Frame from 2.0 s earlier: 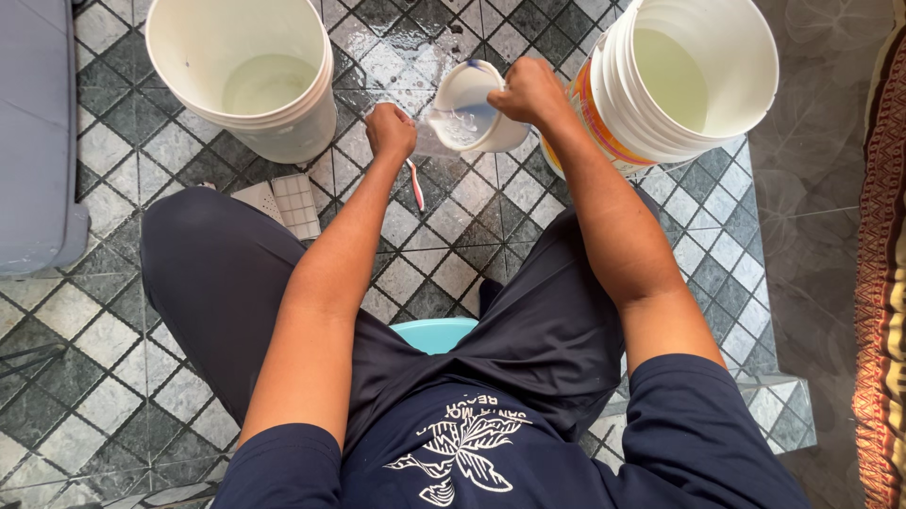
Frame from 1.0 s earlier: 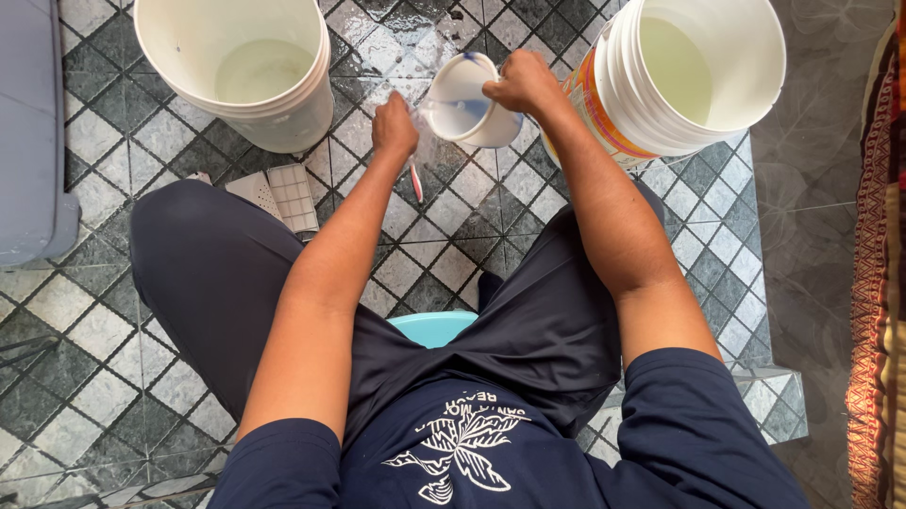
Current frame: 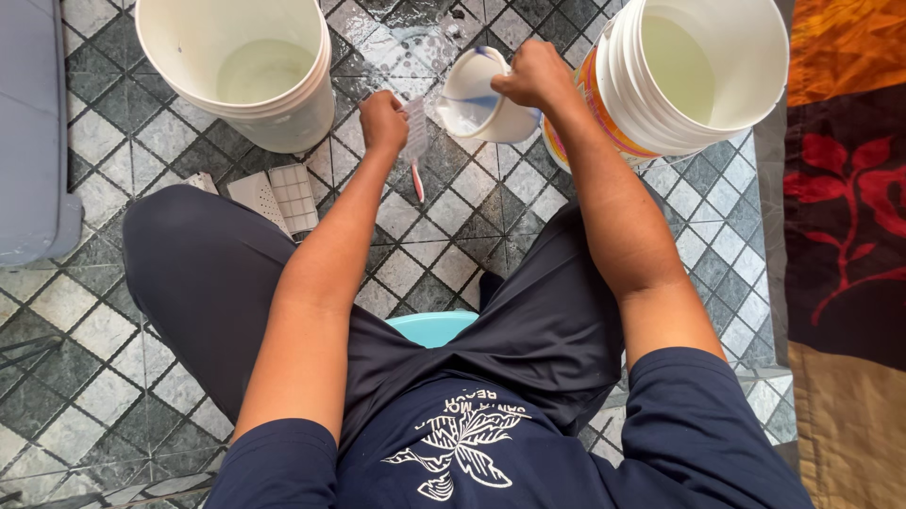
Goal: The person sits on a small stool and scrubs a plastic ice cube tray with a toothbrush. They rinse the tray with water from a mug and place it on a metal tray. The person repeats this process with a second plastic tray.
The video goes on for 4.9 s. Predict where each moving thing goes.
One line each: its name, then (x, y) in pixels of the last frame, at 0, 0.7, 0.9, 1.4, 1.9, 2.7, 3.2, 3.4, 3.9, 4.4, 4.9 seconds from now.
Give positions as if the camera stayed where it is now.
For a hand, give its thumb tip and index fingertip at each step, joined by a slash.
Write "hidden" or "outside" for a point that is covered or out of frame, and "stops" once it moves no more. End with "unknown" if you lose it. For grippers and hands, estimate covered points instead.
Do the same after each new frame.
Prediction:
white and blue plastic mug: (484, 98) (511, 131) (514, 178) (481, 146) (486, 181) (630, 21) (698, 71) (696, 79) (699, 37) (680, 29) (490, 83)
clear plastic ice cube tray: (413, 126) (420, 125) (422, 124) (426, 123) (404, 119) (432, 117) (430, 114) (424, 118) (423, 108) (436, 119) (423, 120)
left hand: (407, 108)/(402, 106) (397, 104)/(398, 108) (389, 106)/(393, 110) (405, 123)/(400, 122) (399, 122)/(393, 122) (416, 114)/(406, 110) (399, 112)/(390, 115) (394, 112)/(387, 117) (395, 96)/(383, 93) (410, 101)/(410, 95) (409, 114)/(406, 93)
right hand: (500, 83)/(517, 85) (537, 124)/(550, 134) (497, 155)/(516, 167) (480, 130)/(493, 140) (478, 141)/(495, 156) outside/(696, 22) (692, 49)/(712, 50) (656, 75)/(689, 57) (728, 30)/(738, 30) (776, 10)/(754, 25) (521, 65)/(527, 67)

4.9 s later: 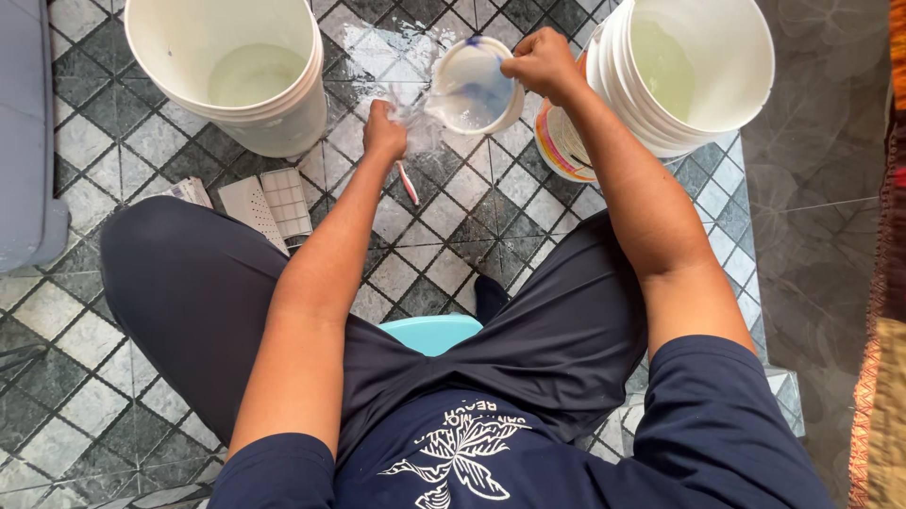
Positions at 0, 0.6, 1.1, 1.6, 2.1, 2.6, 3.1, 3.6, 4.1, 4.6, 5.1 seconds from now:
white and blue plastic mug: (477, 88) (477, 91) (467, 87) (477, 92) (488, 139) (475, 134) (482, 139) stops
clear plastic ice cube tray: (412, 127) (413, 132) (422, 130) (422, 138) (405, 136) (377, 119) (378, 114) (384, 105) (412, 40) (403, 118) (409, 160)
left hand: (398, 121)/(394, 101) (393, 118)/(394, 105) (415, 127)/(417, 123) (409, 126)/(425, 125) (382, 128)/(389, 113) (354, 128)/(361, 99) (374, 118)/(373, 99) (355, 87)/(355, 85) (361, 129)/(360, 127) (314, 203)/(284, 187) (314, 210)/(272, 193)
right hand: (508, 69)/(514, 70) (504, 73)/(513, 75) (495, 72)/(506, 70) (501, 77)/(511, 79) (501, 142)/(508, 152) (468, 122)/(475, 128) (379, 114)/(374, 103) (411, 113)/(399, 98) (439, 35)/(427, 49) (414, 122)/(409, 133) (422, 164)/(423, 179)

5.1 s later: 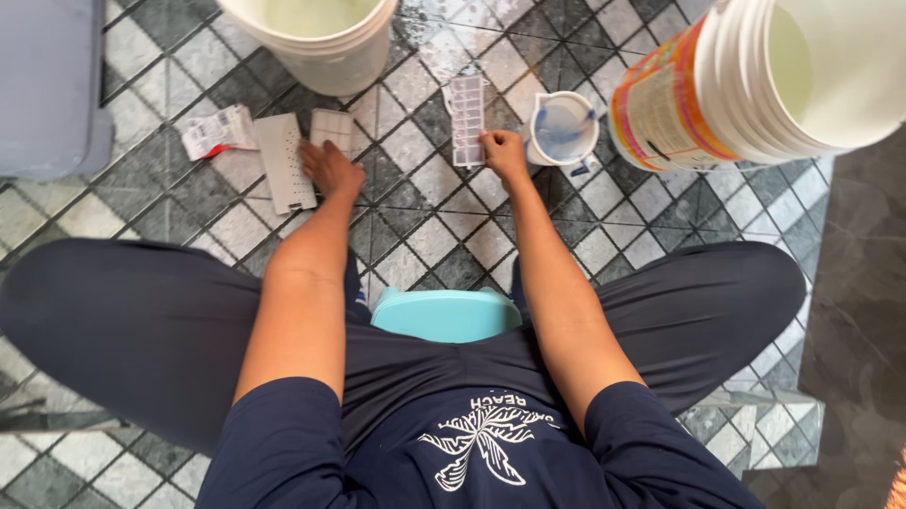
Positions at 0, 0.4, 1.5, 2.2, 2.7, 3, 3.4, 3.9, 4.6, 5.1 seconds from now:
white and blue plastic mug: (562, 130) (562, 130) (562, 130) (562, 130) (526, 178) (509, 199) (512, 165) (517, 156) (539, 144) (529, 129)
clear plastic ice cube tray: (467, 120) (462, 125) (472, 119) (473, 93) (404, 91) (398, 114) (390, 123) (448, 128) (455, 111) (447, 117)
white plastic grid tray: (333, 136) (359, 143) (407, 108) (460, 101) (417, 121) (425, 133) (424, 134) (431, 136) (419, 114) (416, 114)
left hand: (358, 156)/(318, 130) (374, 166)/(332, 118) (438, 110)/(407, 92) (470, 126)/(471, 105) (442, 131)/(434, 115) (453, 152)/(411, 138) (454, 148)/(415, 144) (444, 89)/(453, 107) (407, 88)/(454, 95) (404, 86)/(447, 98)
right hand: (479, 127)/(477, 144) (473, 133)/(471, 146) (483, 117)/(476, 128) (576, 127)/(608, 120) (540, 171)/(546, 173) (527, 184)/(534, 183) (538, 164)/(539, 156) (535, 151)/(537, 130) (557, 140)/(560, 120) (550, 126)/(554, 104)

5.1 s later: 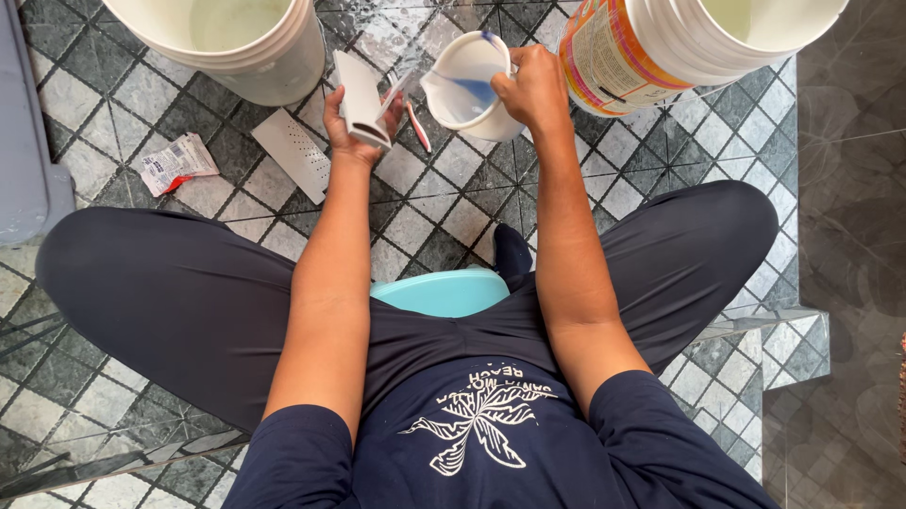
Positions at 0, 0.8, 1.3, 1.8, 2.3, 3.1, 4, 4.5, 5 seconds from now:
white and blue plastic mug: (471, 86) (462, 80) (489, 72) (511, 100) stops
clear plastic ice cube tray: (395, 93) (350, 79) (429, 107) (369, 70) (357, 71) (366, 85) (362, 77) (398, 127) (391, 122)
white plastic grid tray: (362, 98) (392, 90) (405, 100) (406, 94) (400, 92) (452, 40) (428, 88) (410, 136) (401, 128)
left hand: (341, 71)/(392, 74) (419, 118)/(371, 102) (421, 132)/(375, 98) (424, 127)/(379, 91) (434, 102)/(377, 79) (370, 108)/(341, 89) (370, 93)/(364, 76) (391, 127)/(389, 120) (380, 130)/(379, 125)
right hand: (500, 79)/(500, 56) (482, 69)/(482, 41) (525, 63)/(519, 51) (524, 107)/(544, 86) (450, 109)/(454, 94) (467, 60)/(457, 55) (459, 98)/(453, 92) (420, 94)/(410, 80) (407, 43)/(393, 65)

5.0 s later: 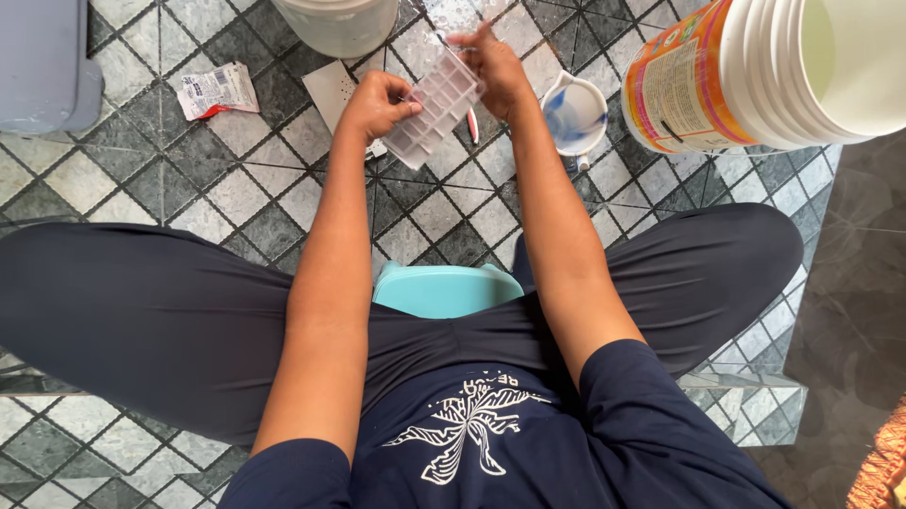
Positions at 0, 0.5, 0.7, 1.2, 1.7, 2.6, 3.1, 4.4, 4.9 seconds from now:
white and blue plastic mug: (573, 116) (573, 116) (573, 116) (573, 116) (573, 116) (549, 117) (562, 111) (543, 75) (569, 60)
clear plastic ice cube tray: (433, 105) (411, 30) (408, 27) (408, 38) (430, 54) (407, 39) (418, 51) (451, 56) hidden
white plastic grid tray: (442, 113) (413, 49) (409, 45) (418, 54) (437, 98) hidden hidden (457, 58) (459, 38)
white perforated plastic panel: (330, 95) (330, 95) (328, 77) (462, 73) (480, 51) (441, 60) (449, 73) (462, 74) (460, 76)
left hand: (421, 110)/(420, 104) (401, 51)/(399, 38) (391, 29)/(394, 25) (393, 35)/(399, 26) (434, 46)/(433, 39) (427, 54)/(406, 45) (440, 58)/(413, 47) (469, 57)/(481, 66) (466, 71)/(490, 75)
right hand: (473, 29)/(451, 48) (350, 85)/(342, 98) (351, 91)/(347, 103) (483, 86)/(448, 79) (514, 81)/(483, 60) (552, 129)/(560, 153) (595, 107)/(610, 119) (566, 70)/(596, 69) (591, 52)/(622, 50)

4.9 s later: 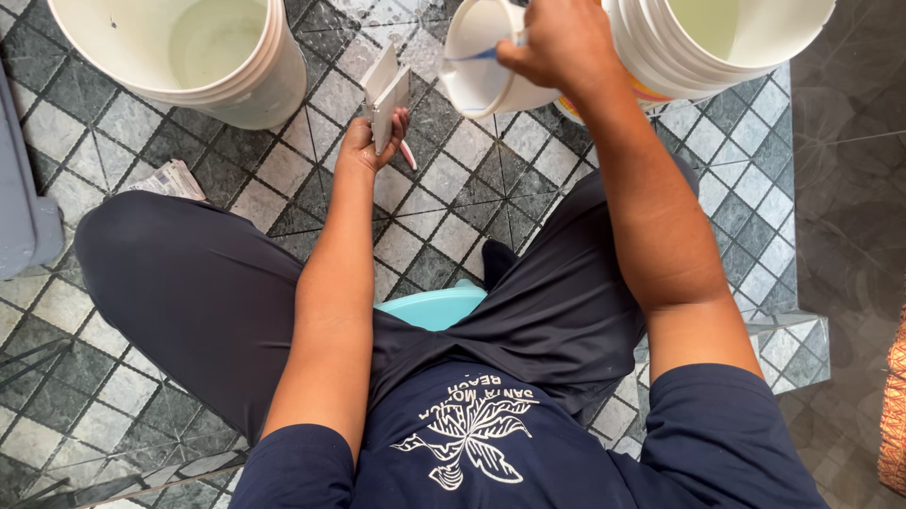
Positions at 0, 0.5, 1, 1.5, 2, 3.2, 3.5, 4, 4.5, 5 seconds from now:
white and blue plastic mug: (493, 59) (454, 37) (450, 41) (507, 43) (440, 77) (482, 55) (496, 89) stops
clear plastic ice cube tray: hidden hidden hidden hidden hidden (345, 55) (330, 46) stops
white plastic grid tray: (379, 73) (372, 82) (384, 92) hidden hidden hidden hidden hidden (353, 64) (356, 63)
white perforated plastic panel: (392, 107) (383, 109) (390, 110) (379, 95) (404, 97) (379, 63) (374, 53) (393, 57) outside (419, 36)
left hand: (395, 101)/(421, 97) (390, 103)/(416, 97) (396, 100)/(413, 103) (372, 78)/(361, 77) (396, 92)/(378, 79) (368, 70)/(349, 51) (366, 68)/(343, 55) (382, 69)/(364, 60) (325, 25)/(312, 31) (320, 31)/(315, 33)
right hand: (502, 47)/(533, 35) (467, 26)/(498, 20) (465, 27)/(494, 20) (530, 23)/(554, 26) (449, 50)/(475, 33) (515, 43)/(532, 49) (512, 90)/(511, 103) (435, 70)/(438, 60) (477, 5)/(472, 2) (438, 54)/(445, 33)

